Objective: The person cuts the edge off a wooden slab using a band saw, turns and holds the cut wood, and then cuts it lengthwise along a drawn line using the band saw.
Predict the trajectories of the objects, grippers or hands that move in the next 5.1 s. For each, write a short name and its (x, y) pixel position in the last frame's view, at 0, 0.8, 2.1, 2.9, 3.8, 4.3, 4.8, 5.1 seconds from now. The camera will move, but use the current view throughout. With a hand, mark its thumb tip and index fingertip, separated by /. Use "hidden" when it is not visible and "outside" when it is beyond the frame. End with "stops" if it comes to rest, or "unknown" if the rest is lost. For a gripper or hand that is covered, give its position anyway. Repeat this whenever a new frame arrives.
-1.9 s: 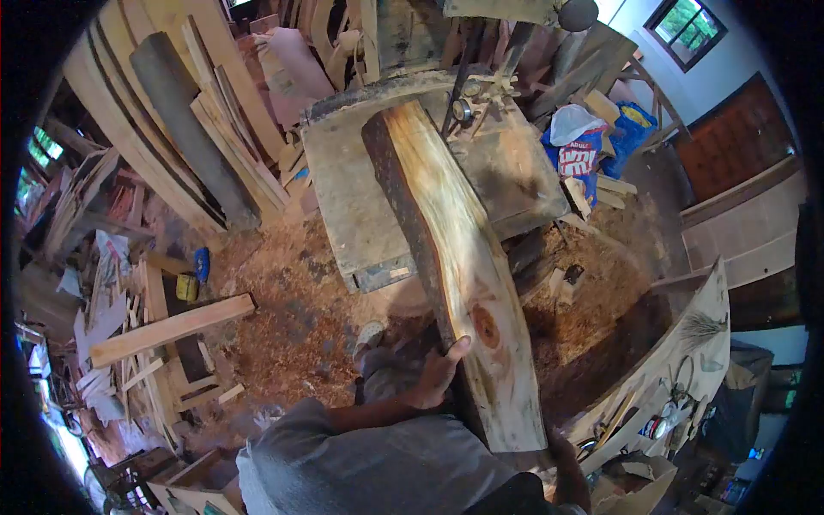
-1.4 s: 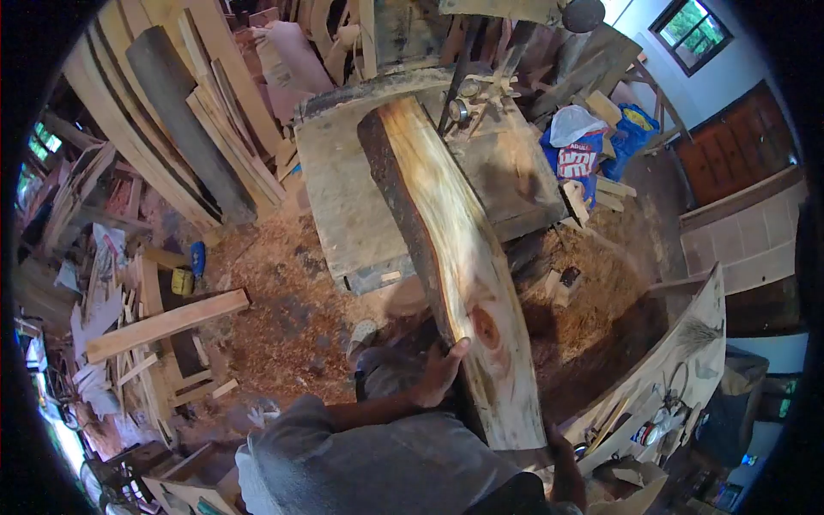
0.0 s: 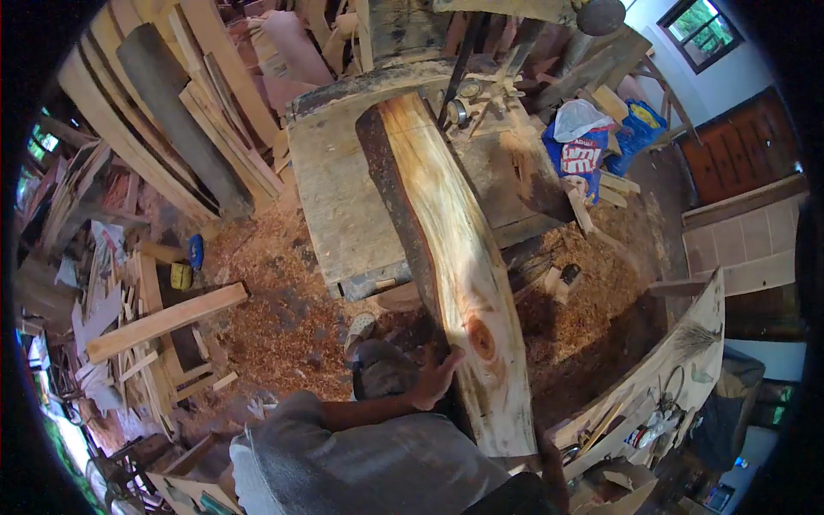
left hand: (459, 352)/(444, 341) (441, 356)/(424, 342) (455, 327)/(434, 311) (451, 324)/(425, 308) (472, 322)/(444, 303) (470, 322)/(436, 306) (469, 322)/(436, 305) (476, 318)/(444, 305)
right hand: (533, 431)/(534, 424) (515, 444)/(522, 433) (532, 424)/(529, 416) (523, 434)/(517, 427) (545, 420)/(539, 422) (541, 421)/(534, 421) (541, 423)/(538, 431) (551, 420)/(545, 423)

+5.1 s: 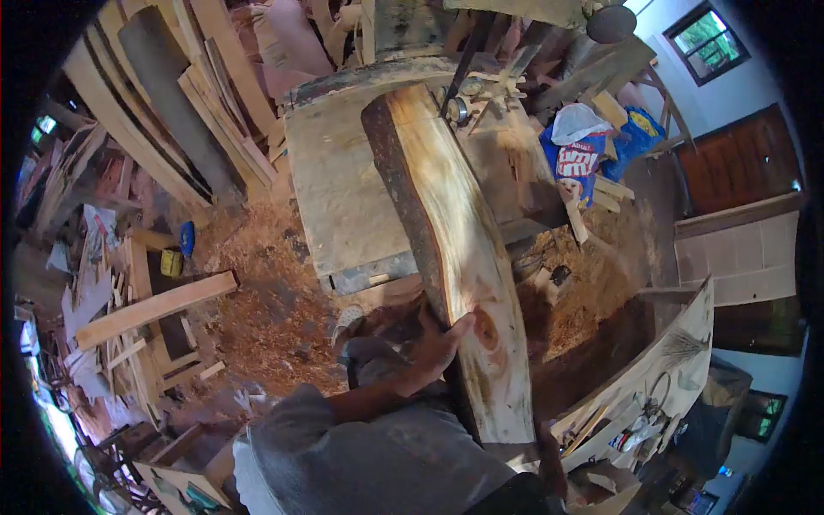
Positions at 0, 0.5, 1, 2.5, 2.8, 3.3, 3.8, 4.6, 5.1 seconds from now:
long bark-edged wooden slab: (465, 257) (471, 255) (470, 254) (475, 258) (481, 256) (486, 255) (489, 253) (487, 253) (496, 250)
left hand: (467, 317)/(435, 302) (479, 314)/(445, 299) (484, 316)/(460, 294) (492, 309)/(458, 295) (495, 307)/(458, 294) (497, 304)/(478, 292) (510, 300)/(470, 292) (504, 301)/(470, 293) (510, 298)/(478, 291)
right hand: (537, 421)/(531, 424) (546, 412)/(540, 414) (547, 400)/(540, 399) (554, 406)/(552, 401) (560, 399)/(557, 391) (567, 392)/(559, 390) (576, 383)/(571, 385) (566, 395)/(566, 387) (579, 381)/(567, 380)

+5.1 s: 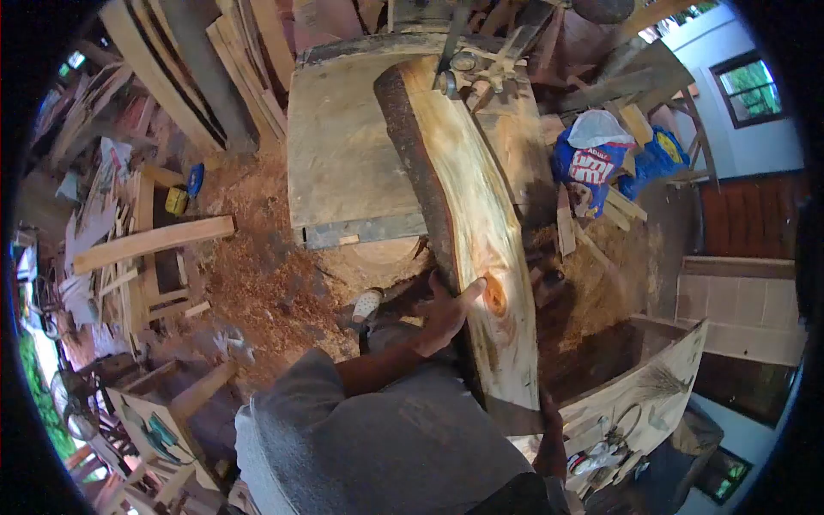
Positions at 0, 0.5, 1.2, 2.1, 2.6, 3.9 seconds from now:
long bark-edged wooden slab: (479, 234) (474, 239) (481, 238) (483, 237) (478, 242) (474, 257)
left hand: (476, 282)/(448, 269) (475, 282)/(439, 266) (480, 282)/(451, 267) (479, 282)/(456, 263) (478, 282)/(458, 259) (448, 291)/(444, 273)
right hand: (542, 389)/(531, 385) (531, 392)/(522, 392) (540, 392)/(534, 396) (533, 389)/(524, 390) (515, 402)/(511, 400) (461, 427)/(459, 425)

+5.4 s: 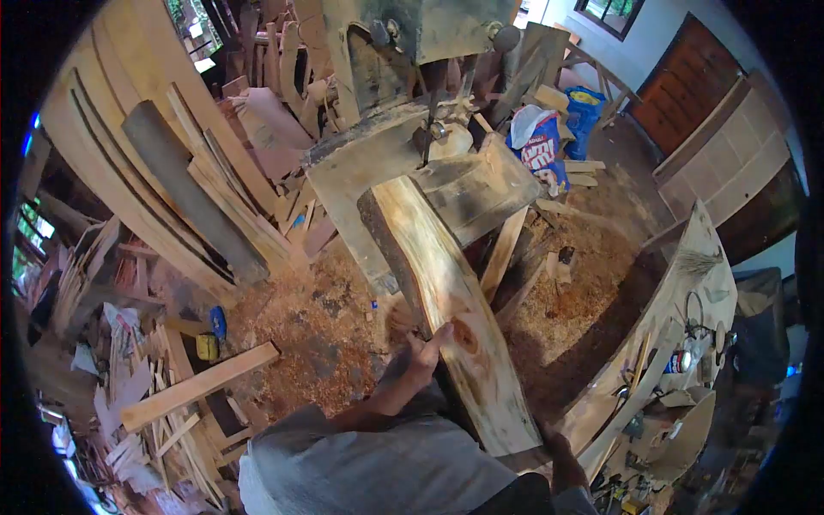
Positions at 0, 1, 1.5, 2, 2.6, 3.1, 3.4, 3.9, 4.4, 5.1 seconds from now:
long bark-edged wooden slab: (451, 309) (374, 216) (381, 246) (369, 251) (366, 247) (367, 252) (364, 258) (366, 261) (388, 292) (396, 252)
small wooden offcut block: (451, 140) (451, 140) (451, 140) (453, 148) (450, 152) (517, 148) (567, 194) (516, 326) (498, 275) hidden
left hand: (449, 331)/(434, 315) (333, 144)/(303, 133) (327, 144)/(295, 134) (328, 149)/(299, 139) (331, 147)/(304, 136) (332, 146)/(305, 136) (330, 146)/(305, 137) (334, 144)/(309, 135) (336, 144)/(308, 135) (328, 143)/(302, 133)
right hand: (535, 420)/(533, 421) (431, 277)/(437, 278) (499, 174)/(500, 165) (459, 160)/(473, 141) (456, 166)/(468, 132) (508, 161)/(531, 158) (564, 203)/(566, 210) (543, 302)/(546, 305) (598, 378)/(616, 375) (463, 377)/(469, 368)

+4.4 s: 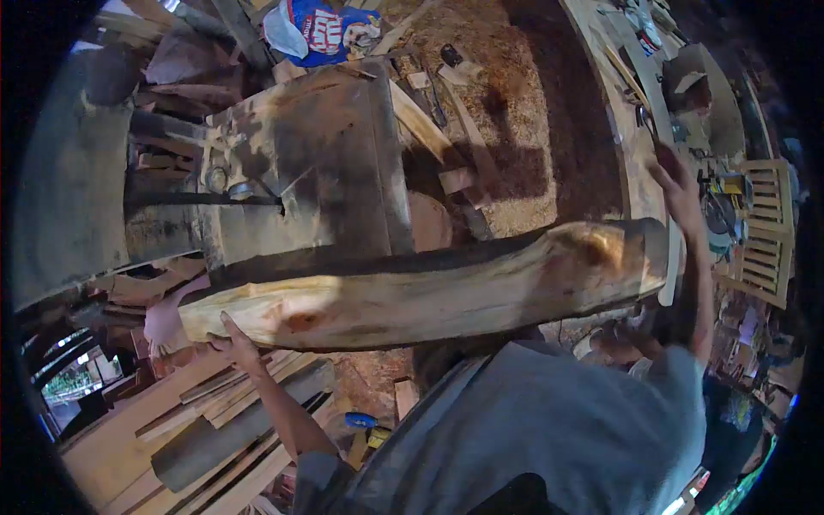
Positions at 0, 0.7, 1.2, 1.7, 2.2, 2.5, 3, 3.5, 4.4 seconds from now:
long bark-edged wooden slab: (412, 303) (383, 311) (335, 331) (314, 290) (329, 284) (331, 313) (330, 353) (315, 409) (305, 417)
left hand: (225, 314)/(208, 335) (223, 326)/(205, 345) (241, 375)/(233, 399) (331, 425)/(301, 432) (357, 456)/(336, 447) (327, 460)/(307, 447) (328, 457)/(312, 421) (320, 467)/(306, 431) (315, 478)/(300, 436)
right hand: (654, 178)/(662, 153) (554, 305)/(542, 278) (549, 238)/(526, 214) (399, 95)/(394, 97) (379, 84)/(379, 93) (446, 217)/(459, 202) (469, 407)/(474, 405) (393, 454)/(393, 434) (341, 481)/(364, 457)

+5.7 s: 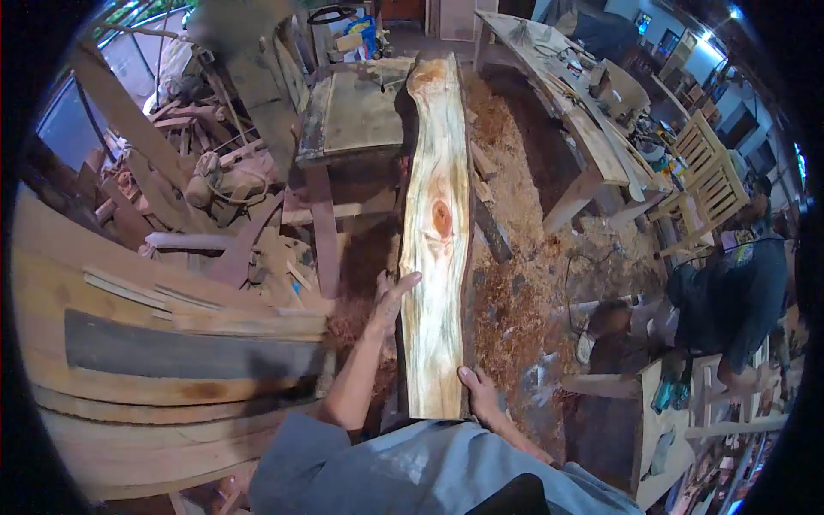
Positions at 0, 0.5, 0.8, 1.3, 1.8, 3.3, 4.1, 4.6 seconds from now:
left hand: (416, 277)/(384, 272) (422, 274)/(395, 275) (421, 276)/(407, 276) (423, 275)/(406, 271) (423, 273)/(405, 274) (420, 272)/(389, 288) (422, 270)/(397, 281) (423, 274)/(404, 275)
right hand: (460, 370)/(469, 368) (484, 377)/(481, 377) (491, 372)/(487, 373) (491, 371)/(491, 368) (493, 370)/(485, 368) (486, 370)/(488, 364) (489, 376)/(487, 371) (493, 370)/(487, 367)

